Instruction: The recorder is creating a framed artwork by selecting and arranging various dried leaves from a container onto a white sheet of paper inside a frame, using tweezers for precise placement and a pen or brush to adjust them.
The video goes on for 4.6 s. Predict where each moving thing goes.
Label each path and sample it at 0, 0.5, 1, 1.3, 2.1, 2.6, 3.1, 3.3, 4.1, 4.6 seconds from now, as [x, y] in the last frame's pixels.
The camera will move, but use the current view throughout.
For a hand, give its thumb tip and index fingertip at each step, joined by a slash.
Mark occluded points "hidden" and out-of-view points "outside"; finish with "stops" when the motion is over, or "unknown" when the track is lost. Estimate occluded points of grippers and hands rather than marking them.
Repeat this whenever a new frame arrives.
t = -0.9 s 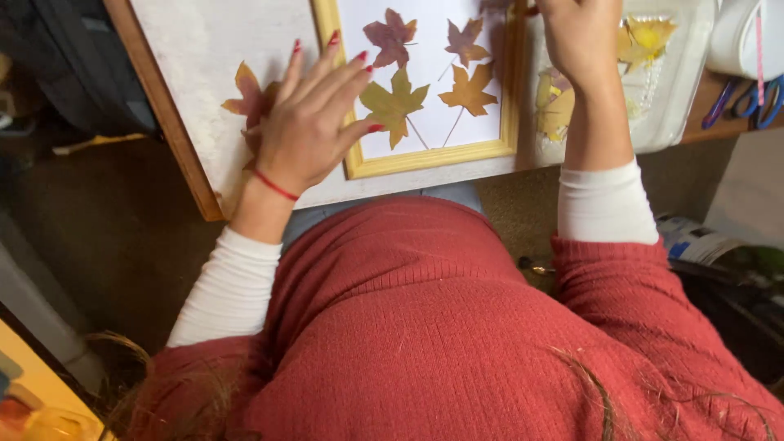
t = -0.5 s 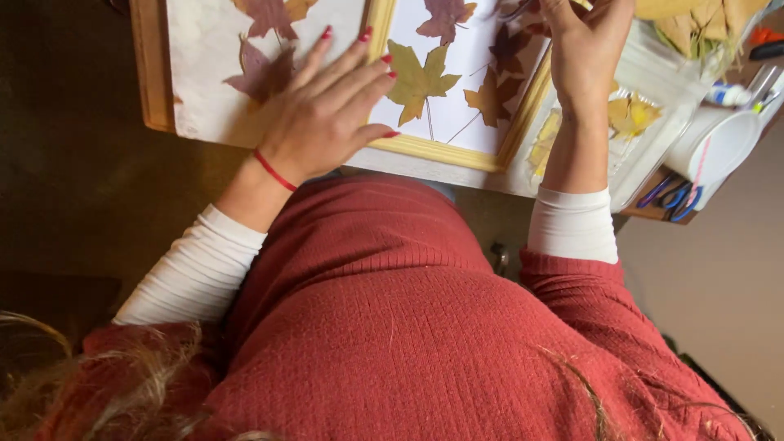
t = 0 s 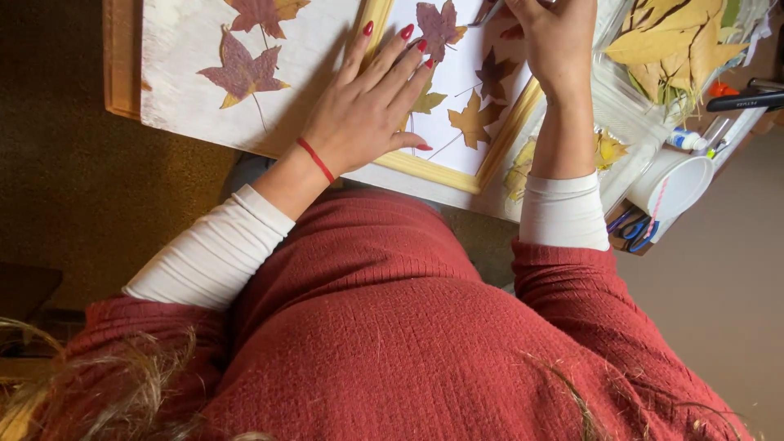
metal tweezers: [488, 11] [498, 13] [512, 15] [509, 16] [515, 12] [562, 10] [540, 0] [416, 3] [372, 1] [534, 35]
purple maple leaf with yellow tips: [244, 74] [244, 74] [244, 74] [244, 74] [244, 74] [244, 74] [244, 74] [244, 74] [244, 74] [476, 15]
left hand: [425, 145]/[425, 67] [421, 146]/[425, 66] [408, 144]/[408, 73] [414, 137]/[417, 61] [421, 125]/[420, 34] [419, 126]/[426, 32] [375, 150]/[364, 71] [312, 151]/[293, 91] [256, 140]/[244, 83] [323, 145]/[327, 95]
right hand: outside outside [512, 6]/[532, 15] [507, 7]/[525, 14] [502, 7]/[524, 17] [566, 1]/[583, 13] outside [412, 10]/[429, 4] [352, 9]/[372, 4] [561, 19]/[559, 27]

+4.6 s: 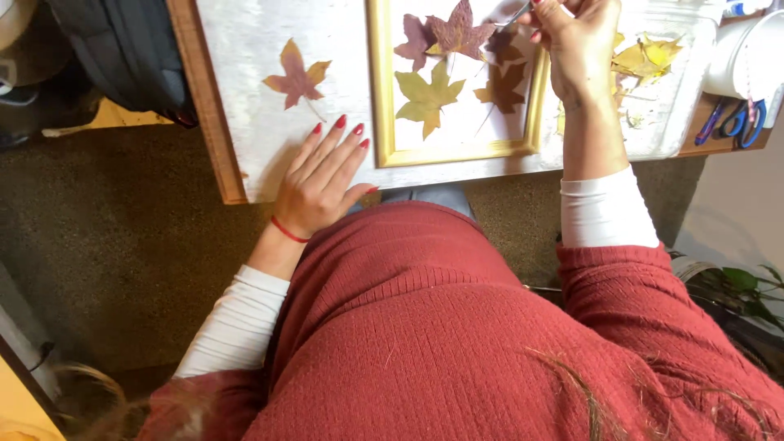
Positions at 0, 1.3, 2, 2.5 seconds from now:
metal tweezers: [517, 13] [348, 49] [342, 48] hidden
purple maple leaf with yellow tips: [461, 33] [300, 110] [283, 121] [267, 130]
left hand: [372, 181]/[362, 141] [313, 150]/[316, 133] [289, 149]/[296, 141] [276, 157]/[283, 149]
right hand: outside [343, 42]/[354, 32] [341, 47]/[350, 37] unknown

